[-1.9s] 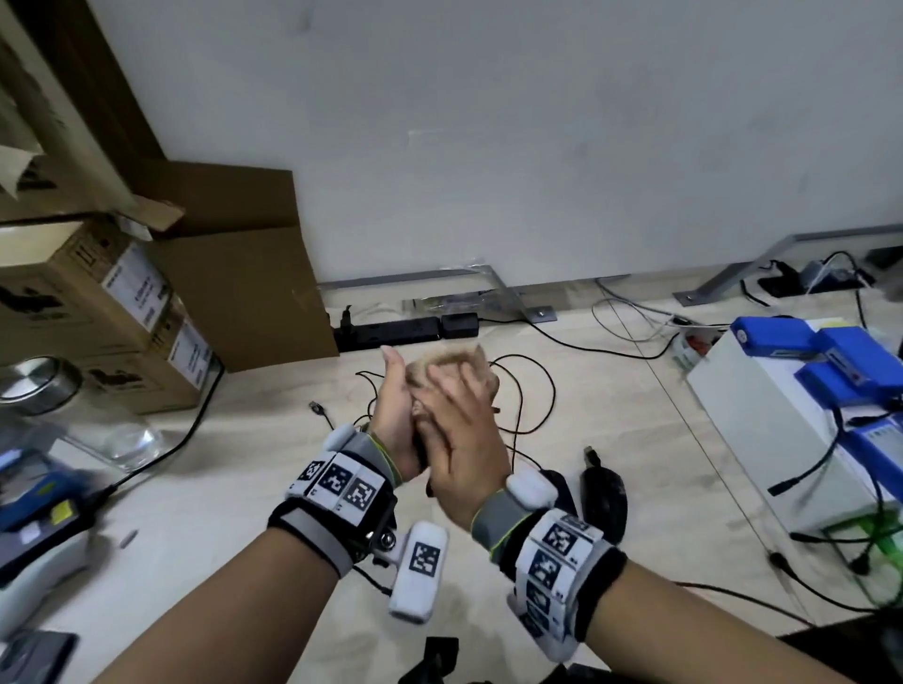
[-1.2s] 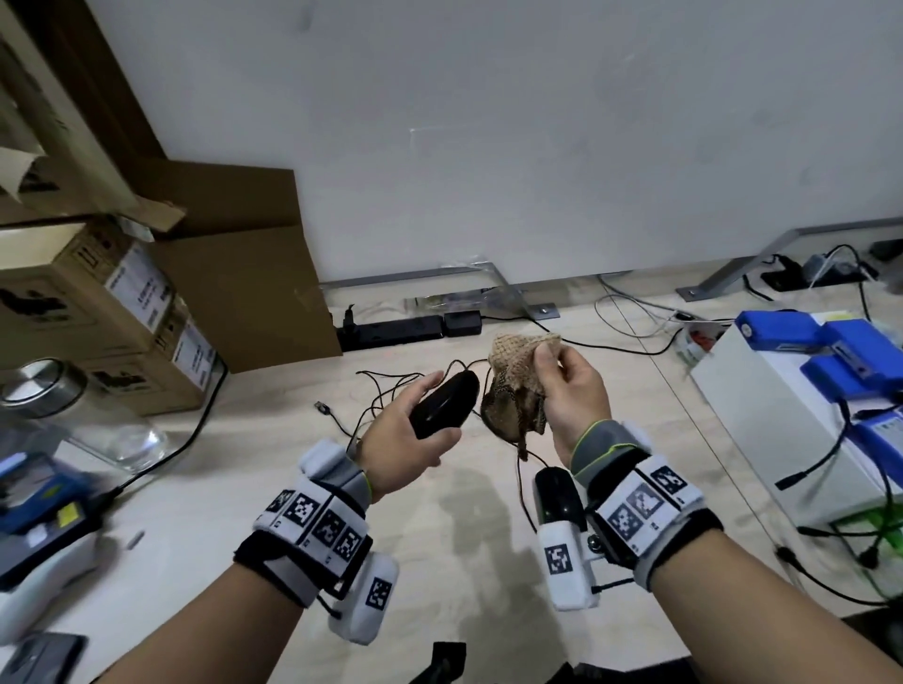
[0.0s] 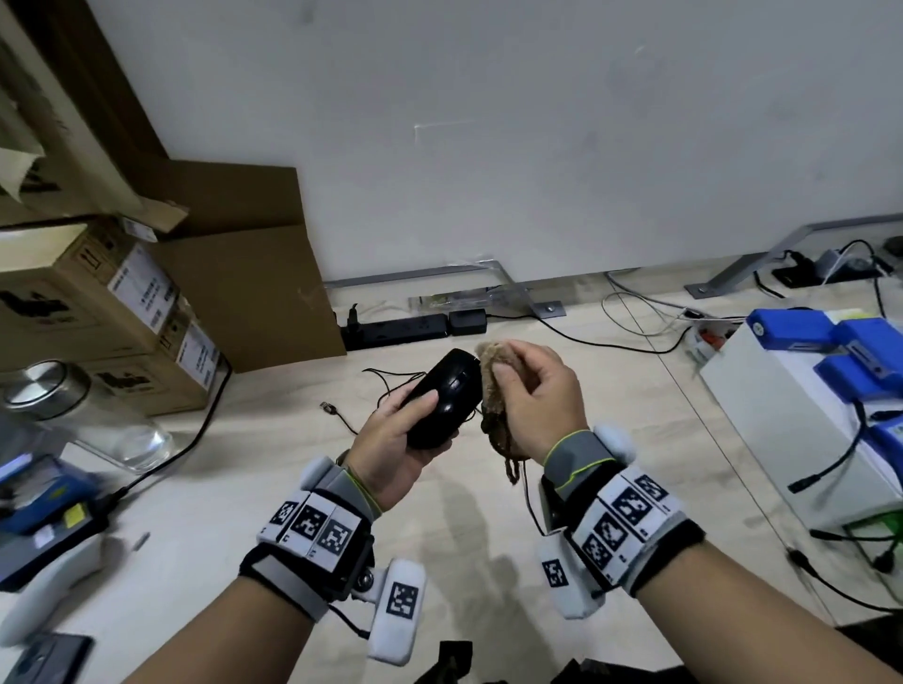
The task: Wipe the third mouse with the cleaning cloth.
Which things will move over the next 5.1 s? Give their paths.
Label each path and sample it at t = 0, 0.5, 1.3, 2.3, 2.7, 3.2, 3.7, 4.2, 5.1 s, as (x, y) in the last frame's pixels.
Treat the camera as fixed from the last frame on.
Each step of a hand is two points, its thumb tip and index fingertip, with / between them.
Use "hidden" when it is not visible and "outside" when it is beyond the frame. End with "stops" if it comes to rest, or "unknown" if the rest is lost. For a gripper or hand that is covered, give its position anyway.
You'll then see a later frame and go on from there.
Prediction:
black wired mouse: (444, 399) (451, 406) (449, 419) (448, 414) (439, 433) (442, 423) (432, 423) (441, 414) (449, 394)
brown cleaning cloth: (498, 402) (485, 412) (474, 391) (478, 430) (464, 437) (482, 400) (428, 412) (496, 393) (440, 395)
left hand: (437, 397)/(443, 383) (417, 373)/(451, 376) (419, 373)/(460, 387) (439, 387)/(452, 401) (442, 382)/(464, 405) (428, 394)/(465, 413) (430, 403)/(446, 414) (419, 396)/(448, 418) (434, 392)/(460, 392)
right hand: (496, 365)/(489, 349) (477, 372)/(466, 362) (471, 389)/(460, 375) (479, 387)/(473, 371) (460, 396)/(455, 387) (476, 390)/(465, 373) (434, 424)/(427, 401) (499, 349)/(503, 336) (440, 407)/(441, 382)

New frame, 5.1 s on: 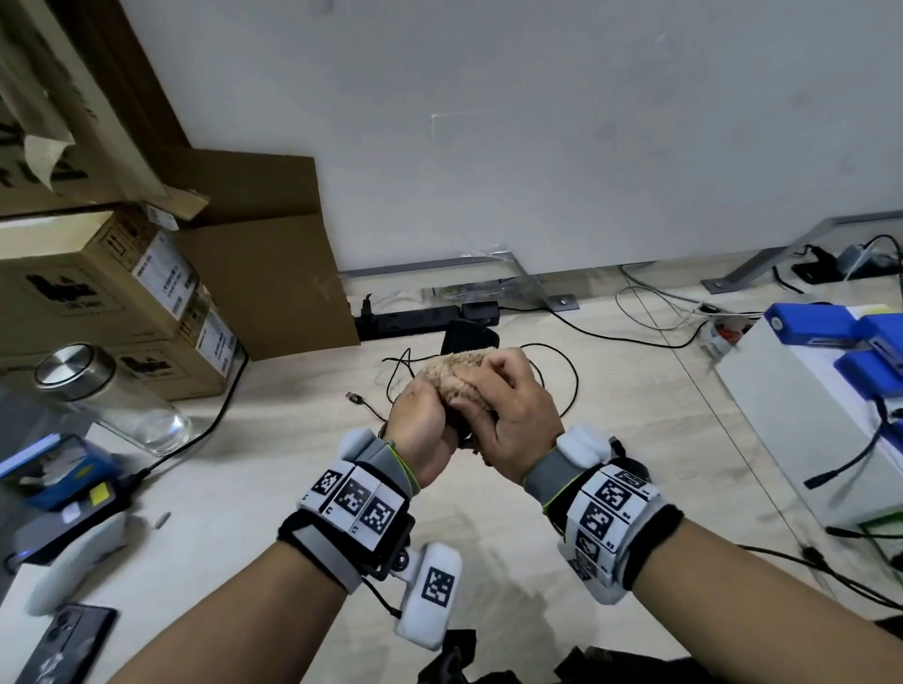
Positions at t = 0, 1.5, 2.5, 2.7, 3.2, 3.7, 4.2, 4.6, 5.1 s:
black wired mouse: (463, 381) (459, 386) (459, 390) (462, 387) (472, 389) (470, 388) (471, 395) (467, 396) (440, 390)
brown cleaning cloth: (454, 381) (461, 388) (514, 401) (519, 397) (507, 420) (509, 401) (510, 398) (511, 373) (483, 416)
left hand: (449, 379)/(474, 379) (444, 364)/(460, 392) (430, 367)/(459, 395) (433, 367)/(461, 393) (442, 373)/(466, 397) (447, 367)/(481, 387) (459, 362)/(483, 372) (449, 363)/(488, 378) (422, 368)/(466, 378)
right hand: (455, 392)/(456, 368) (466, 393)/(452, 369) (493, 353)/(488, 344) (505, 341)/(504, 335) (517, 355)/(506, 353) (502, 353)/(502, 343) (503, 355)/(500, 350) (527, 325)/(521, 322) (486, 400)/(477, 381)

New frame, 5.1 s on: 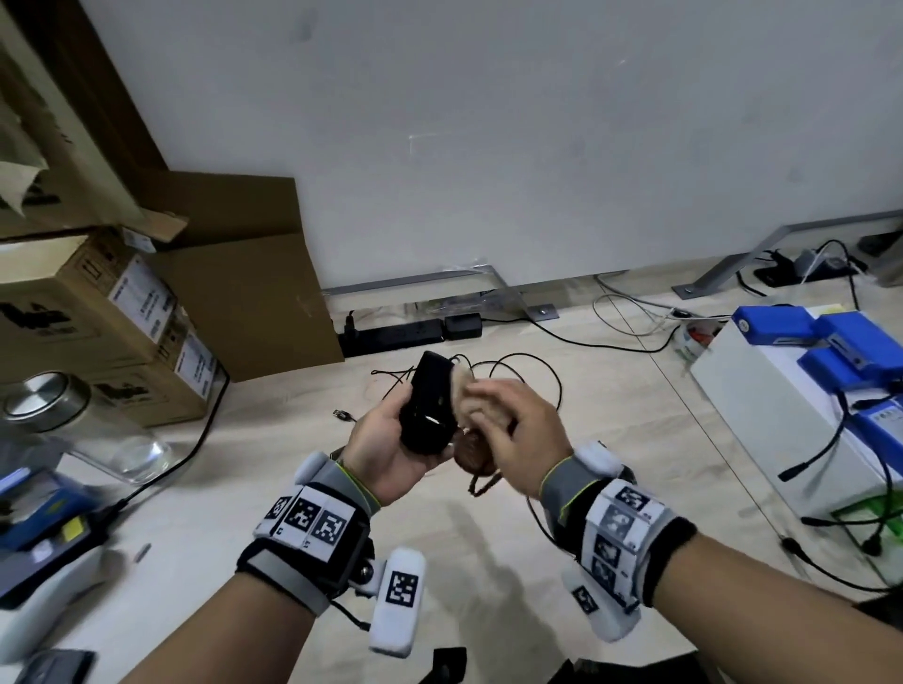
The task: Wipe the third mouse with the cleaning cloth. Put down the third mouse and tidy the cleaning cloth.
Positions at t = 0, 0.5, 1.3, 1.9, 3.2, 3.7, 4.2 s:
black wired mouse: (429, 403) (432, 433) (428, 429) (429, 442) (402, 496) (421, 546) (419, 540)
brown cleaning cloth: (473, 427) (440, 397) (416, 418) (485, 445) (442, 488) (457, 462) (468, 394)
left hand: (410, 383)/(454, 390) (416, 401)/(442, 412) (383, 384)/(462, 394) (440, 465)/(439, 428) (424, 497)/(418, 454) (431, 553)/(430, 514) (427, 534)/(415, 508)
right hand: (475, 411)/(465, 393) (455, 392)/(444, 376) (430, 433)/(417, 396) (490, 396)/(472, 402) (430, 432)/(422, 460) (457, 402)/(455, 425) (474, 331)/(466, 359)

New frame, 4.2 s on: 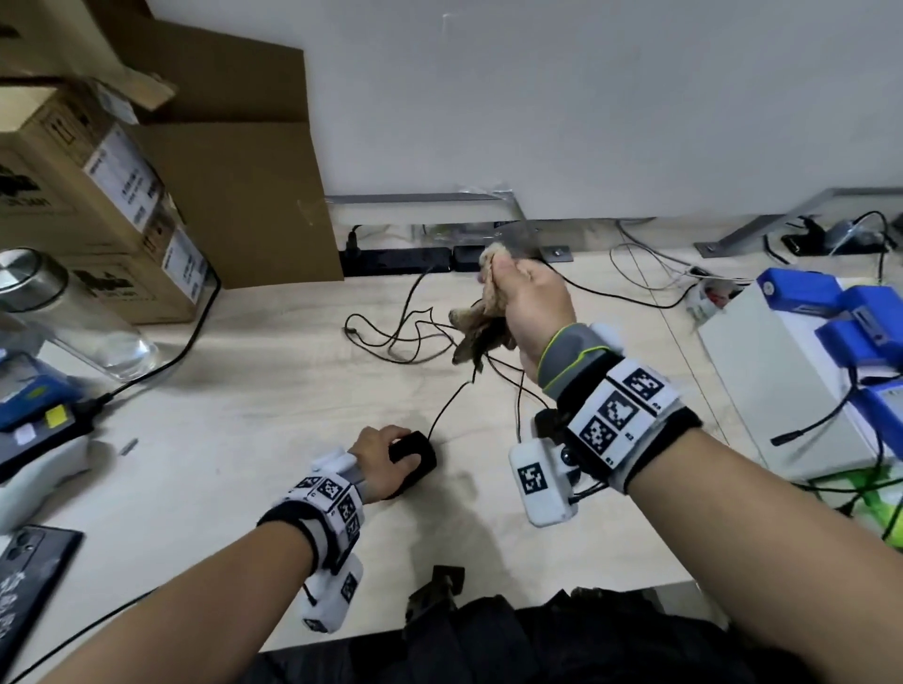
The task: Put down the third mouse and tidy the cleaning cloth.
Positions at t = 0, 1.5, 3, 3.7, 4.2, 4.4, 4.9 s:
brown cleaning cloth: (483, 317) (497, 330) (483, 329) (552, 317) (494, 305) (487, 305) (549, 330)
left hand: (417, 456)/(407, 431) (432, 404)/(426, 398) (489, 342)/(485, 339) (344, 342)/(329, 351) (442, 320)/(450, 300) (470, 313)/(466, 310) (406, 339)/(381, 350)
right hand: (498, 249)/(485, 279) (529, 274)/(512, 295) (489, 295)/(477, 302) (588, 271)/(576, 279) (530, 258)/(505, 265) (521, 264)/(489, 276) (591, 284)/(576, 291)

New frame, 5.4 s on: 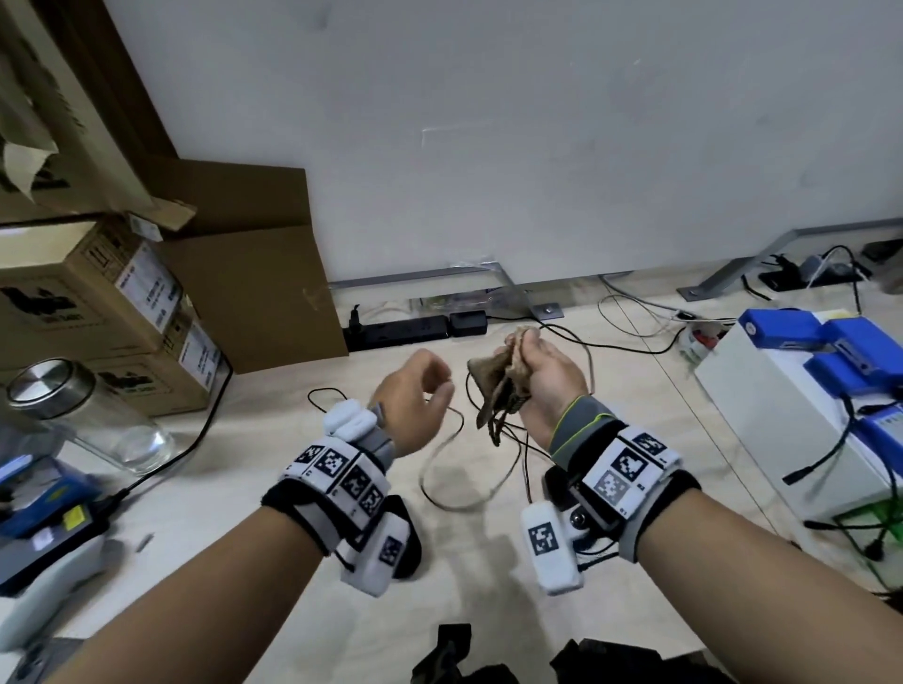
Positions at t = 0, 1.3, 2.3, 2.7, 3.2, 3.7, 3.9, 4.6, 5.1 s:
brown cleaning cloth: (501, 381) (542, 390) (543, 398) (521, 396) (486, 401) (488, 424) (507, 422) (515, 387) (521, 423)
left hand: (451, 383)/(449, 377) (327, 423)/(342, 416) (454, 396)/(443, 403) (425, 392)/(418, 383) (472, 402)/(460, 373) (487, 402)/(478, 398) (475, 386)/(473, 388) (501, 388)/(498, 408) (515, 406)/(503, 424)
right hand: (529, 333)/(510, 341) (572, 343)/(555, 352) (574, 358)/(546, 372) (543, 348)/(520, 365) (511, 357)/(486, 365) (512, 376)/(471, 388) (523, 382)/(477, 392) (511, 347)/(504, 365) (547, 364)/(532, 390)

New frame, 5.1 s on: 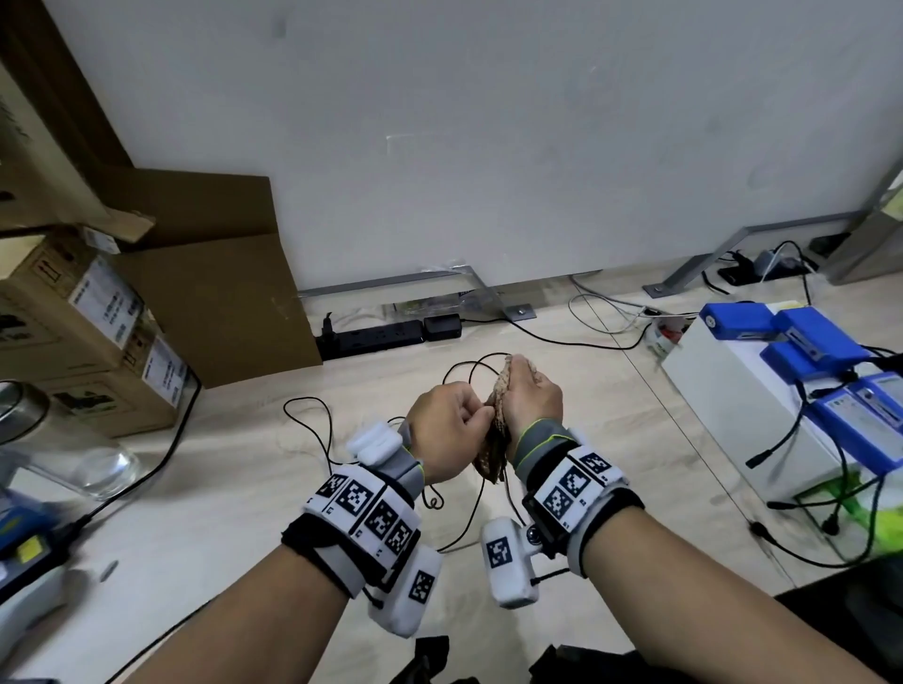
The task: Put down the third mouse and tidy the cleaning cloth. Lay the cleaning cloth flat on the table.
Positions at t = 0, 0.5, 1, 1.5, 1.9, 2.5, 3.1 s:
black wired mouse: (374, 555) (374, 555) (374, 555) (387, 542) (478, 507) (485, 524) (485, 524)
brown cleaning cloth: (495, 423) (476, 415) (478, 463) (578, 488) (597, 487) (500, 464) (381, 496)
left hand: (488, 407)/(477, 425) (450, 403)/(440, 404) (424, 444)/(416, 448) (401, 545)/(374, 508) (494, 509)/(463, 469) (480, 425)/(489, 436) (352, 454)/(340, 493)
right hand: (519, 363)/(504, 390) (509, 359)/(476, 366) (482, 394)/(478, 416) (564, 492)/(577, 476) (586, 486)/(604, 481) (522, 419)/(488, 424) (408, 470)/(406, 482)

